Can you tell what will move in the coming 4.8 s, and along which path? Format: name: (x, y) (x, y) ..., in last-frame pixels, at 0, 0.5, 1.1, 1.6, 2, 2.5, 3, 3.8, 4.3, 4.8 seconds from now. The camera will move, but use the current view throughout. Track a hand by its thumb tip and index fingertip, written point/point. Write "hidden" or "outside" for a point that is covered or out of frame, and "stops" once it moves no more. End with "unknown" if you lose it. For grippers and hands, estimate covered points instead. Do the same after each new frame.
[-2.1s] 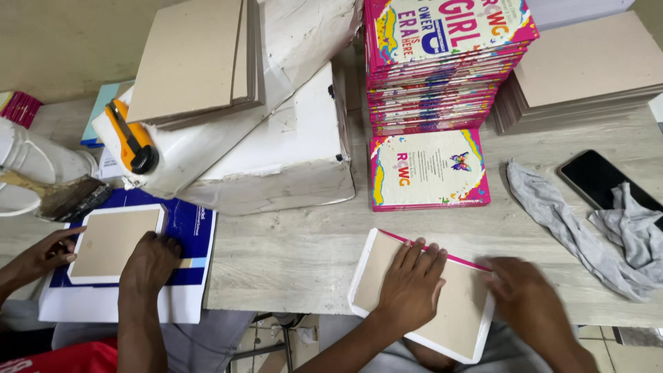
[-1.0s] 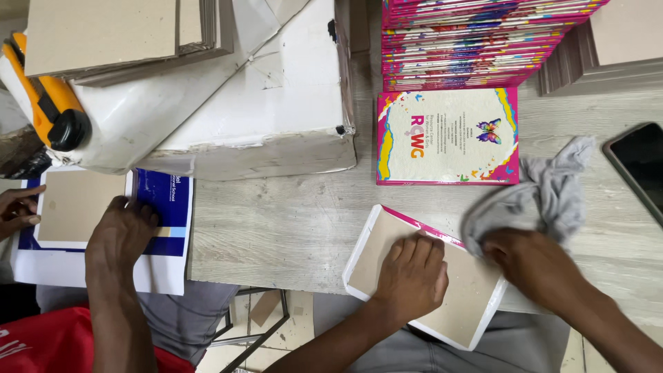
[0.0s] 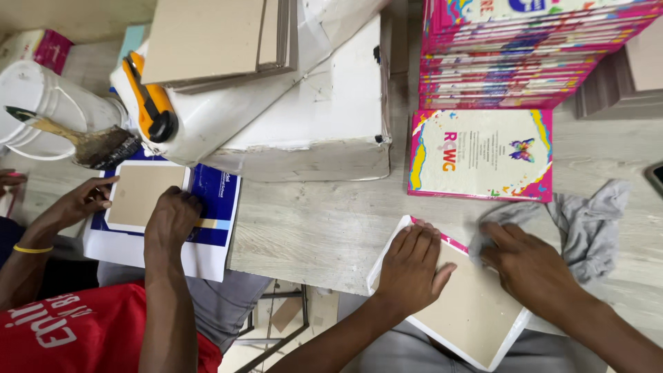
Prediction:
cardboard cover with pink folded edges: (451, 292) (446, 287) (448, 292) (452, 301) (444, 298) (453, 309) (457, 260) (449, 296) (442, 288) (446, 291)
grey cloth rag: (565, 226) (517, 228) (578, 262) (631, 297) (625, 273) (625, 273) (625, 273) (623, 247) (554, 243) (581, 256)
left hand: (455, 265)/(438, 231) (432, 259)/(429, 249) (435, 264)/(440, 242) (441, 297)/(438, 272) (418, 322)/(415, 322) (434, 280)/(443, 262) (413, 215)/(412, 200) (457, 280)/(474, 264) (443, 275)/(459, 263) (450, 275)/(468, 255)
right hand: (502, 263)/(497, 267) (443, 240)/(443, 246) (512, 276)/(489, 274) (557, 237)/(571, 246) (499, 293)/(501, 283) (473, 281)/(457, 249) (496, 253)/(512, 223) (561, 270)/(549, 247) (499, 284)/(488, 286) (544, 310)/(537, 319)

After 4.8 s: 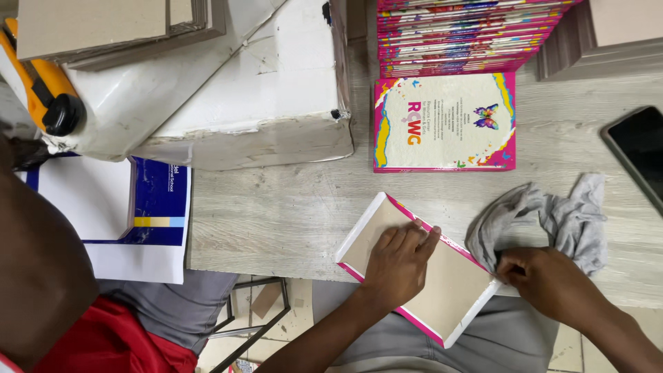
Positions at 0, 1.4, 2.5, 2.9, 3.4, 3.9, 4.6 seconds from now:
cardboard cover with pink folded edges: (417, 269) (416, 269) (419, 268) (440, 300) (486, 350) (491, 351) (489, 339)
grey cloth rag: (544, 223) (479, 201) (601, 213) stops
left hand: (421, 253)/(437, 231) (420, 250)/(401, 218) (404, 298)/(410, 308) (372, 296)/(379, 277) (421, 293)/(422, 293) (435, 298)/(437, 300) (350, 283)/(427, 289)
right hand: (511, 276)/(505, 285) (419, 217)/(416, 223) (502, 226)/(493, 214) (420, 242)/(426, 264) (441, 283)/(443, 294) (444, 290)/(446, 298) (537, 274)/(544, 309)

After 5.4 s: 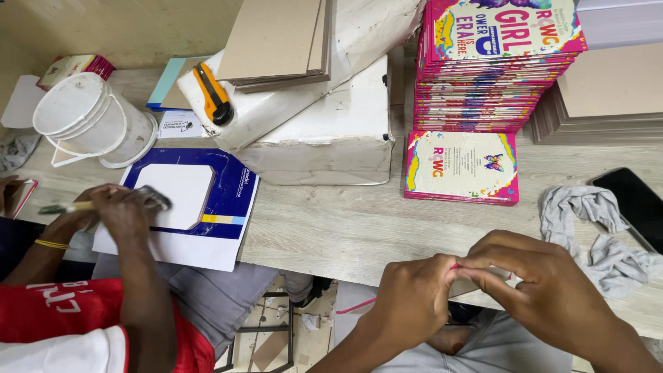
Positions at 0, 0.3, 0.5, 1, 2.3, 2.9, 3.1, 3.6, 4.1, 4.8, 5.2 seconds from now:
cardboard cover with pink folded edges: (440, 290) (428, 305) (417, 312) (447, 283) (439, 275) (394, 258) (394, 260) (389, 259) (388, 259) (398, 265) (440, 287)
grey cloth rag: (593, 238) (593, 238) (593, 238) (593, 238) (593, 238) (593, 238) (593, 238) (490, 224) (486, 216) (581, 233) (581, 233)
left hand: (451, 273)/(450, 273) (451, 281)/(449, 282) (451, 270)/(453, 274) (412, 225)/(422, 233) (445, 238)/(430, 213) (441, 247)/(446, 227) (420, 248)/(438, 236) (413, 254)/(428, 244) (412, 255)/(426, 245) (352, 296)/(354, 307) (382, 295)/(381, 302)
right hand: (464, 277)/(455, 270) (472, 277)/(468, 276) (464, 276)/(460, 270) (510, 238)/(500, 220) (448, 243)/(472, 226) (430, 285)/(451, 260) (536, 269)/(555, 249) (464, 271)/(461, 279) (455, 261)/(455, 267) (549, 239)/(554, 230) (391, 246)/(400, 254)

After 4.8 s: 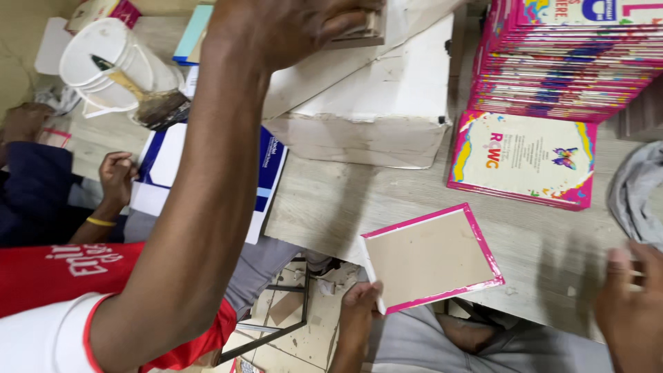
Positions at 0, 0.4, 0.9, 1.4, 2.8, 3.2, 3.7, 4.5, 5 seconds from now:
cardboard cover with pink folded edges: (431, 258) (480, 295) (537, 343) (543, 345) (449, 347) (468, 364) (460, 342) (465, 284) (475, 264)
left hand: (377, 284)/(378, 295) (412, 292)/(411, 300) (460, 288)/(468, 291) (482, 282)/(476, 294) (480, 319)/(470, 320) (476, 307)/(486, 314) (420, 268)/(397, 288) (454, 234)/(453, 217) (494, 236)/(491, 211)
right hand: (620, 256)/(628, 245) (430, 243)/(438, 253) (470, 287)/(476, 303) (484, 290)/(482, 302) (490, 313)/(505, 327) (494, 325)/(485, 309) (555, 295)/(519, 289) (527, 242)/(517, 248) (505, 235)/(520, 212)

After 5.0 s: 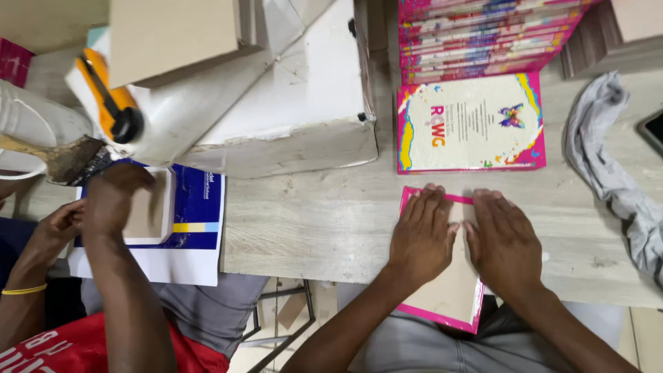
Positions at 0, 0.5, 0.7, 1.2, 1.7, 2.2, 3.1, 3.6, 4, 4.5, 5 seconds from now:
cardboard cover with pink folded edges: (443, 259) (411, 276) (410, 277) (404, 271) (407, 271) (407, 271) (415, 285) (415, 286) (419, 290) (453, 247) (450, 243)
grey cloth rag: (616, 181) (616, 181) (587, 181) (540, 211) (532, 208) (517, 209) outside stops
left hand: (456, 225)/(448, 198) (438, 255)/(452, 234) (441, 259)/(448, 241) (420, 251)/(435, 242) (421, 261)/(439, 239) (416, 259)/(431, 249) (422, 237)/(412, 225) (430, 241)/(417, 230) (433, 248)/(419, 240) (352, 241)/(382, 233) (365, 239)/(396, 233)
right hand: (467, 220)/(477, 193) (564, 249)/(568, 224) (578, 227)/(565, 197) (488, 259)/(484, 269) (490, 265)/(489, 268) (467, 250)/(473, 256) (450, 246)/(435, 228) (434, 223)/(424, 215) (433, 224)/(430, 246) (553, 216)/(517, 215) (550, 229)/(508, 233)

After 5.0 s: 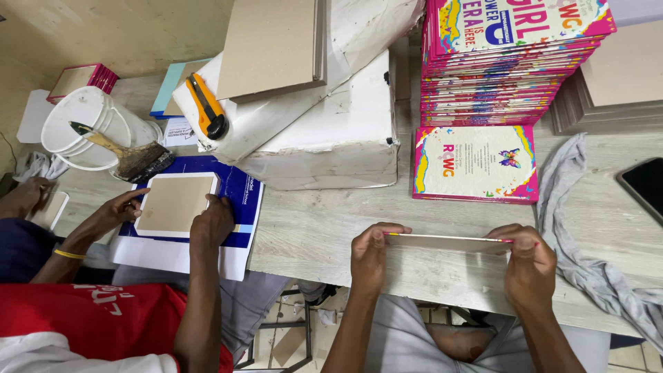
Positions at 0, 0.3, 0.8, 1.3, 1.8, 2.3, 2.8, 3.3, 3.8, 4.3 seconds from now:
cardboard cover with pink folded edges: (448, 242) (439, 242) (461, 237) (474, 171) (476, 163) (473, 163) (482, 187) (481, 221) stops
small stack of pink printed covers: (474, 164) (474, 164) (474, 164) (474, 164) (474, 164) (471, 170) (482, 191) (481, 201) stops
left hand: (379, 229)/(404, 232) (357, 211)/(379, 222) (412, 252)/(406, 276) (437, 200)/(416, 177) (444, 196)/(411, 170) (427, 180)/(407, 165) (450, 190)/(449, 185) (435, 220)/(421, 185) (427, 217)/(403, 175) (441, 217)/(404, 176)
right hand: (527, 235)/(496, 243) (499, 260)/(481, 281) (529, 255)/(520, 286) (530, 195)/(540, 181) (504, 203)/(532, 161) (500, 199)/(528, 166) (564, 181)/(553, 176) (516, 221)/(540, 180) (527, 227)/(559, 182) (516, 225)/(561, 185)

